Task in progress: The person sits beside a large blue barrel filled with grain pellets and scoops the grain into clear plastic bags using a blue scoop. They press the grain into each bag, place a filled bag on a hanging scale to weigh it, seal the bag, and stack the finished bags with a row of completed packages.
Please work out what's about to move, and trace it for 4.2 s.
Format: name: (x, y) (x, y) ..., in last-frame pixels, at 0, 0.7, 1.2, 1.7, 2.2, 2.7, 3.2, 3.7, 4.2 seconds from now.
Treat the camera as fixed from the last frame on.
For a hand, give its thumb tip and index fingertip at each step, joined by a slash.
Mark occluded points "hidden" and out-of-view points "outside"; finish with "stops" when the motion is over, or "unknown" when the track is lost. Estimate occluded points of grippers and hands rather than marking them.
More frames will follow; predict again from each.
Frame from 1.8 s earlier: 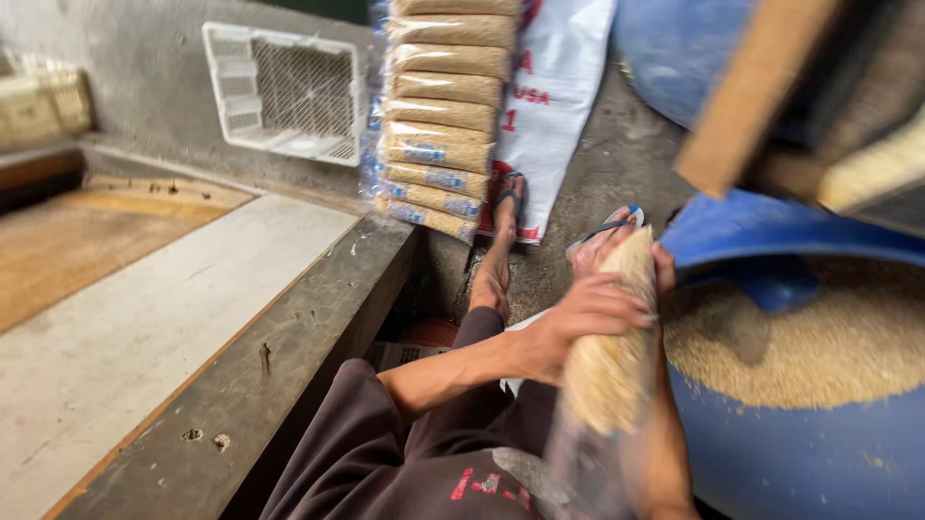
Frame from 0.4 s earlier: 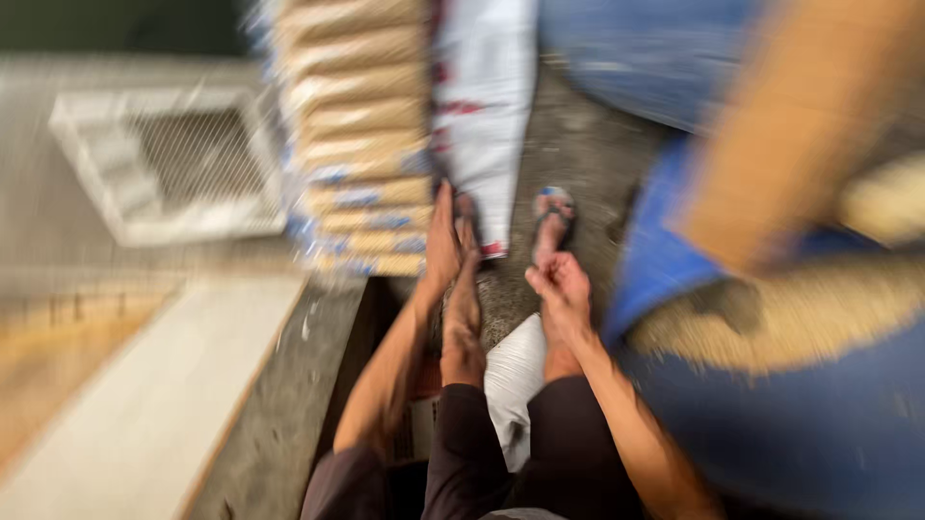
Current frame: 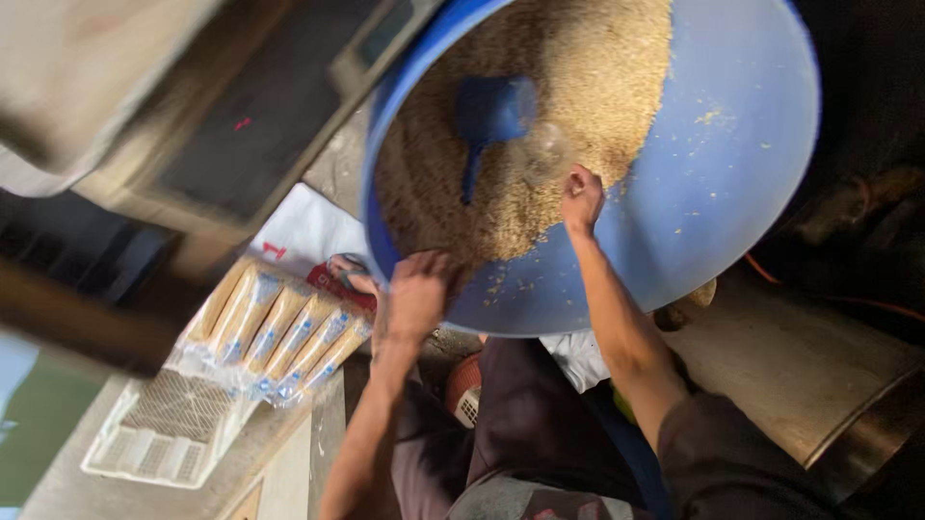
clear plastic bag of grain: hidden hidden hidden hidden hidden outside (526, 88) (493, 212) (415, 214)
left hand: (445, 277)/(453, 246) (418, 272)/(423, 255) (439, 265)/(444, 251) (496, 259)/(476, 210) (530, 260)/(516, 196) (548, 206)/(527, 151) (545, 153)/(550, 144) (473, 211)/(473, 210) (412, 274)/(401, 239)
right hand: (557, 156)/(570, 138) (573, 98)/(577, 99) (519, 168)/(512, 157) (419, 276)/(394, 238) outside outside (564, 175)/(555, 139) (520, 207)/(530, 188) (484, 231)/(488, 220)

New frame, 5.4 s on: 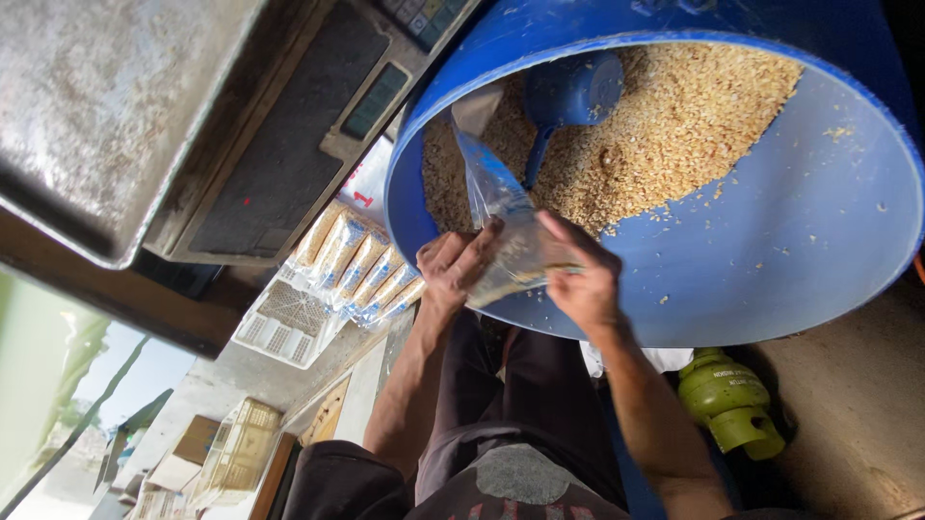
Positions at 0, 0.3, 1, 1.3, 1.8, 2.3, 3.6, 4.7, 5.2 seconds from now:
clear plastic bag of grain: (488, 181) (455, 173) (464, 146) (463, 134) (513, 136) (539, 158) (535, 174) (535, 175) (529, 164)
blue plastic scoop: (572, 90) (575, 99) (544, 184) (584, 200) (686, 182) (756, 192) (728, 217) (733, 233) (825, 249)
clear plastic funnel: (528, 260) (485, 259) (468, 255) (499, 225) (557, 190) (598, 227) (605, 237) (608, 227) (676, 219)
left hand: (489, 245)/(494, 222) (446, 227)/(444, 207) (437, 216)/(430, 198) (457, 201)/(455, 175) (527, 178)/(521, 165) (570, 206)/(572, 178) (562, 209)/(556, 202) (582, 223)/(583, 199) (566, 196)/(574, 169)
right hand: (561, 269)/(553, 220) (534, 92)/(592, 89) (542, 193)/(562, 195) (574, 216)/(589, 242) (634, 212)/(647, 192) (680, 235)/(685, 221) (669, 262)/(682, 249) (676, 257)/(721, 237) (744, 254)/(786, 215)

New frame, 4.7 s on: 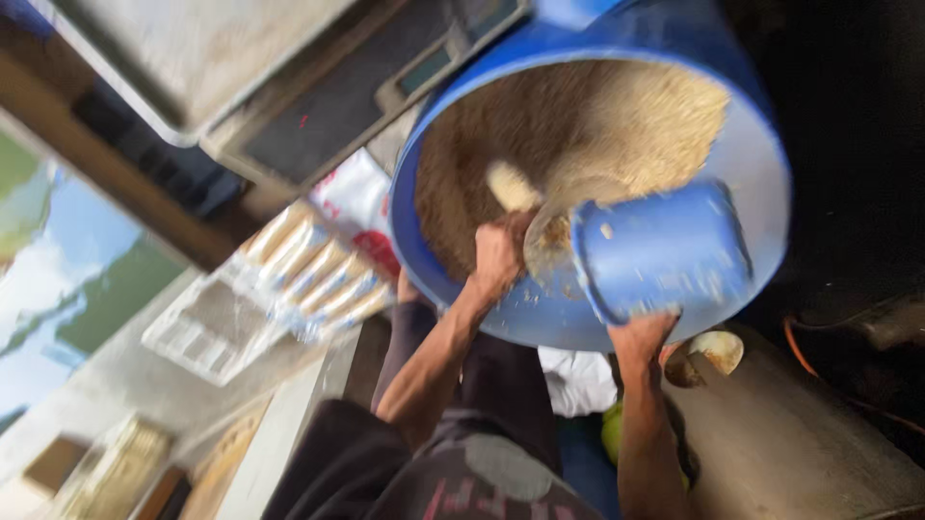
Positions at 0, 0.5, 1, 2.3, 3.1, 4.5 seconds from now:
clear plastic bag of grain: (510, 188) (500, 181) (500, 173) (663, 304) outside (568, 324)
blue plastic scoop: (661, 253) (735, 255) (540, 147) stops
clear plastic funnel: (564, 243) (617, 249) (602, 186) stops
left hand: (544, 234)/(547, 214) (534, 209)/(544, 187) (526, 210)/(538, 187) (570, 257)/(558, 188) (348, 34)/outside (507, 242)/(522, 174)
right hand: (613, 281)/(649, 268) (667, 277)/(697, 253) (524, 242)/(534, 219) (808, 294)/(815, 304) outside (611, 393)/(614, 322)

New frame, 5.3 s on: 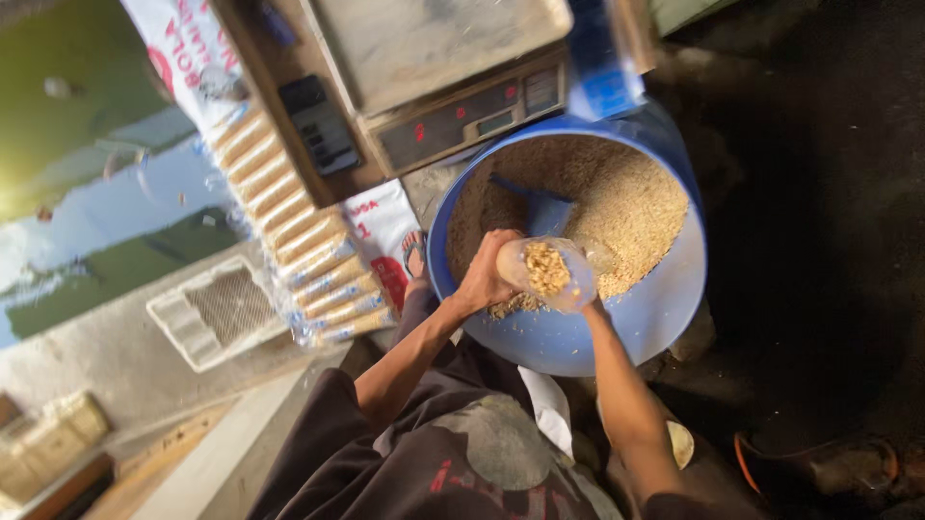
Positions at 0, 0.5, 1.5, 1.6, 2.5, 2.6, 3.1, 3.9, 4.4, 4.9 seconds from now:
clear plastic bag of grain: (542, 270) (431, 328) (298, 241) (301, 240) (318, 240) stops
clear plastic bag of grain: hidden hidden hidden hidden hidden hidden (599, 70) (471, 257) (486, 232) (492, 238)
left hand: (529, 286)/(517, 237) (439, 327)/(415, 287) (283, 241)/(262, 245) (292, 239)/(267, 245) (513, 269)/(523, 251) (529, 269)/(539, 252) (544, 210)/(536, 175) (458, 245)/(453, 250) (485, 251)/(480, 251) (479, 230)/(488, 221)
right hand: (533, 270)/(542, 262) (432, 226)/(419, 248) (300, 215)/(318, 195) (306, 210)/(328, 193) (613, 200)/(615, 187) (626, 123)/(635, 94) (586, 53)/(584, 51) (505, 272)/(512, 258) (499, 271)/(507, 264) (592, 260)/(596, 262)

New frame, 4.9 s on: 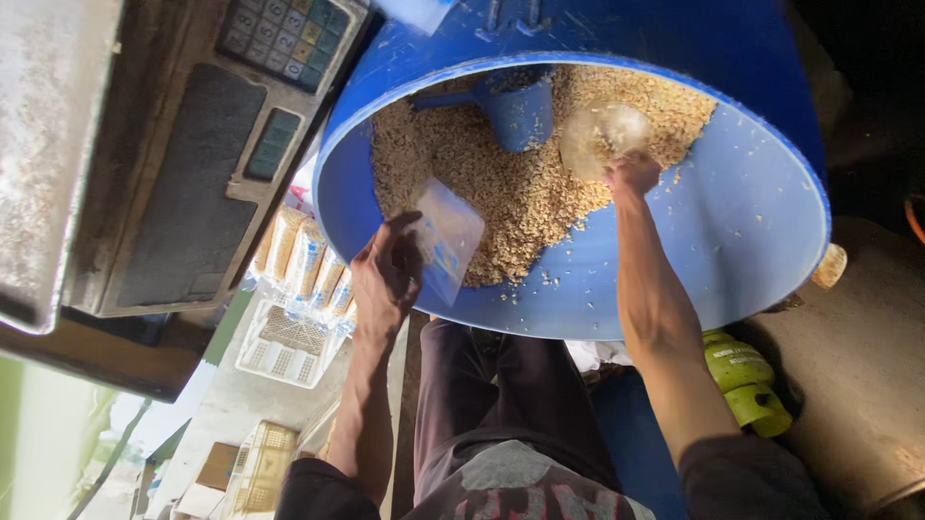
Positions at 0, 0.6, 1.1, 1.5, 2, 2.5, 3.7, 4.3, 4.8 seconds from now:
clear plastic bag of grain: (445, 238) (474, 191) (402, 175) (408, 190) (424, 166) (436, 145) (482, 173) (487, 184) (483, 180)
blue plastic scoop: (516, 110) (516, 110) (516, 110) (613, 60) (571, 157) (635, 164) (756, 177) (729, 184) (738, 202)
clear plastic funnel: (604, 142) (554, 327) (446, 266) (437, 279) (490, 236) (517, 185) (568, 233) (578, 235) (567, 226)
left hand: (422, 236)/(426, 222) (479, 256)/(477, 239) (417, 231)/(414, 231) (408, 240)/(396, 231) (450, 225)/(438, 202) (493, 179)/(479, 163) (525, 209)/(528, 182) (524, 220)/(529, 206) (520, 216)/(521, 203)
right hand: (620, 129)/(628, 129) (618, 299)/(599, 255) (533, 98)/(455, 102) (611, 9)/(592, 45) (544, 156)/(560, 179) (597, 193)/(596, 216) (659, 229)/(671, 208) (657, 240)/(664, 224) (648, 256)/(671, 237)

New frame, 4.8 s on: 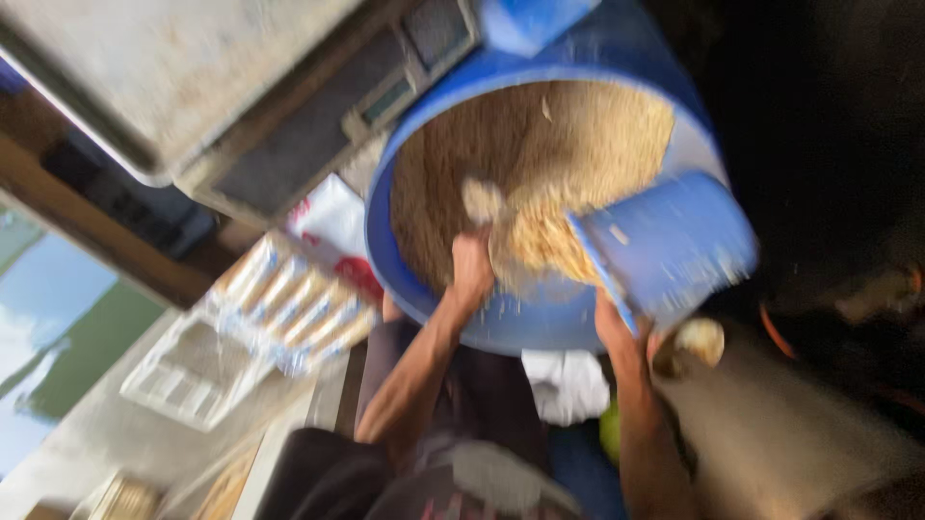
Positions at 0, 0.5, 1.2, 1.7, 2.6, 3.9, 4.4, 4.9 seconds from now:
clear plastic bag of grain: (483, 199) (489, 186) (488, 206) (487, 191) (484, 185) outside outside outside
blue plastic scoop: (665, 248) (653, 231) (624, 246) (612, 238) (491, 134) stops
clear plastic funnel: (542, 248) (548, 242) (540, 258) (527, 247) (559, 195) stops
left hand: (508, 232)/(510, 223) (509, 232)/(512, 221) (512, 243)/(509, 241) (512, 237)/(513, 218) (504, 222)/(505, 198) (388, 162)/(339, 74) (283, 86)/outside (340, 50)/outside
right hand: (604, 276)/(621, 264) (595, 274)/(609, 261) (602, 285)/(619, 274) (580, 275)/(603, 265) (505, 231)/(510, 227) outside outside outside

